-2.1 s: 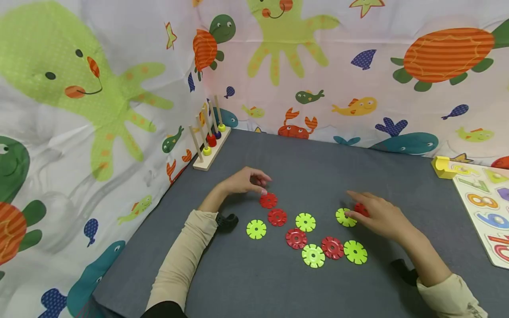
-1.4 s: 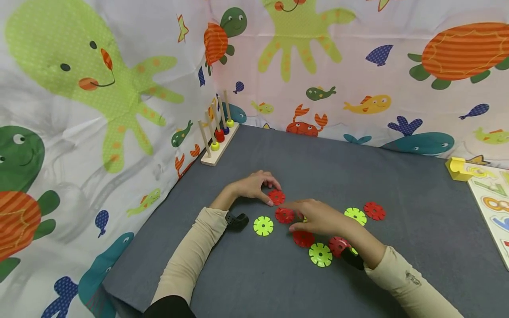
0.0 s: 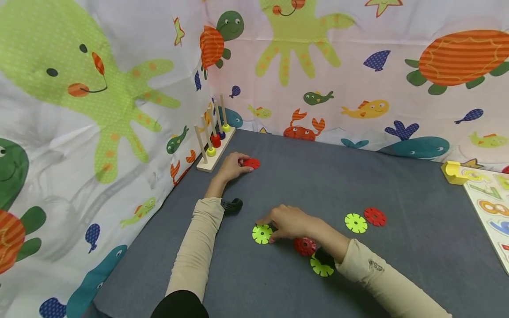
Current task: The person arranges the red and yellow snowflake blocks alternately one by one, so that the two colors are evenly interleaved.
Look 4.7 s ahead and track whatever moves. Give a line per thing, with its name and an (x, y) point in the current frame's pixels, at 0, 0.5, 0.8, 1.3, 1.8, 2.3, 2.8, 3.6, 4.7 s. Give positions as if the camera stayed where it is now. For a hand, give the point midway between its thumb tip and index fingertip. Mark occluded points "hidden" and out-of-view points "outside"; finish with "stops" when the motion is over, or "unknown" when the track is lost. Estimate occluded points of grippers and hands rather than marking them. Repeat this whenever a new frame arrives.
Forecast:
yellow snowflake block: (262, 234) (262, 233) (263, 233) (269, 203) (277, 173) (269, 171) stops
left hand: (254, 163) (253, 164) (253, 164) (254, 165) (253, 166) (255, 167) (255, 167) (272, 166) (272, 171)
right hand: (263, 232) (263, 232) (263, 233) (270, 203) (278, 172) (273, 169) (271, 169) (292, 206) (285, 223)

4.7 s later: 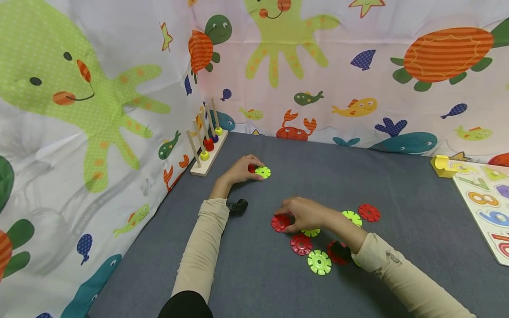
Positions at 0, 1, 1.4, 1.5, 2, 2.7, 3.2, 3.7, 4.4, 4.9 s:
red snowflake block: (281, 223) (281, 177) stops
yellow snowflake block: (310, 230) (310, 230) (310, 230) (310, 230) (310, 230) (310, 230) (310, 227) (311, 224) (301, 180) (295, 179)
left hand: (266, 172) (266, 173) (266, 173) (266, 173) (275, 173) (282, 176) stops
right hand: (280, 224) (282, 175) (279, 173) (279, 173) (309, 197) (311, 225) (311, 227) (311, 223) (302, 180) (295, 178)

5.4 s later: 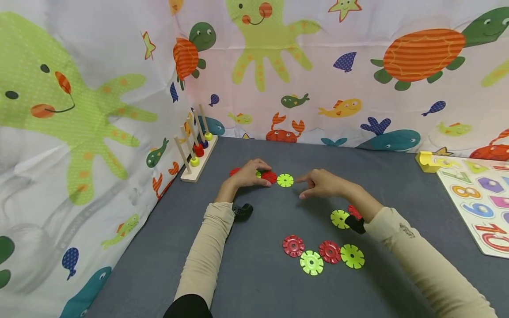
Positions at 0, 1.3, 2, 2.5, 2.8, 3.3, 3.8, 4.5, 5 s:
red snowflake block: (293, 246) (294, 246) (297, 235) (309, 184) (305, 183) stops
yellow snowflake block: (340, 219) (340, 219) (340, 219) (340, 219) (340, 219) (340, 219) (340, 219) (344, 216) (341, 199)
left hand: (273, 177) (287, 181) (288, 181) (288, 181) (288, 180) (287, 180) (295, 180) (306, 184) (306, 184)
right hand: (297, 190) (294, 246) (297, 232) (309, 184) (306, 182) (303, 181) (334, 206) (337, 215) (335, 200)

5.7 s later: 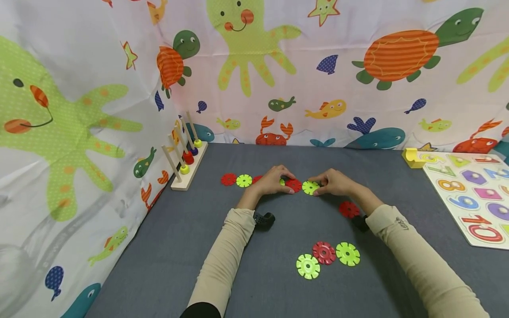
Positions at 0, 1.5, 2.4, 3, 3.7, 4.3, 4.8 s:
red snowflake block: (324, 253) (324, 253) (325, 251) (338, 191) (329, 189) stops
left hand: (295, 185) (315, 188) (315, 188) (315, 187) (315, 187) (330, 189) (330, 189)
right hand: (311, 186) (321, 255) (322, 252) (335, 192) (328, 190) (312, 258) (310, 264)

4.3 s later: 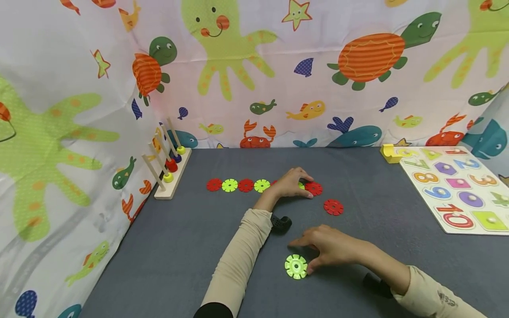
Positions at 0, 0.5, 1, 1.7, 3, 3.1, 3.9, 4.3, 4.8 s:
yellow snowflake block: (297, 266) (296, 266) (295, 267) (307, 247) (331, 190) stops
red snowflake block: (333, 207) (333, 207) (333, 207) (333, 207) (333, 207) (333, 207) (336, 210) (337, 207) (351, 191)
left hand: (314, 188) (314, 188) (314, 188) (314, 187) (315, 187) (315, 188) (334, 188) stops
right hand: (298, 258) (296, 264) (294, 267) (308, 245) (332, 190) (335, 195) (335, 209) (338, 206) (350, 192)

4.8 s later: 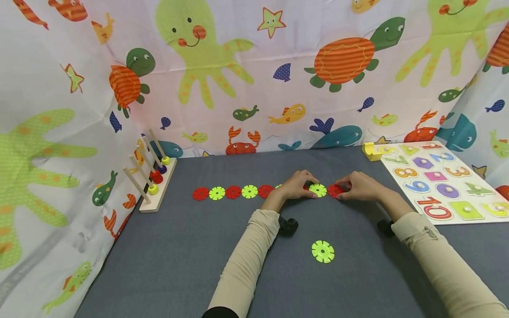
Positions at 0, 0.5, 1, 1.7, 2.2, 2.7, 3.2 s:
yellow snowflake block: (323, 252) (323, 252) (323, 252) (321, 250) (325, 251) (357, 188) (354, 191)
left hand: (319, 189) (319, 189) (327, 190) (334, 188) stops
right hand: (335, 191) (334, 189) (328, 226) (322, 249) (325, 249) (356, 189) (355, 190)

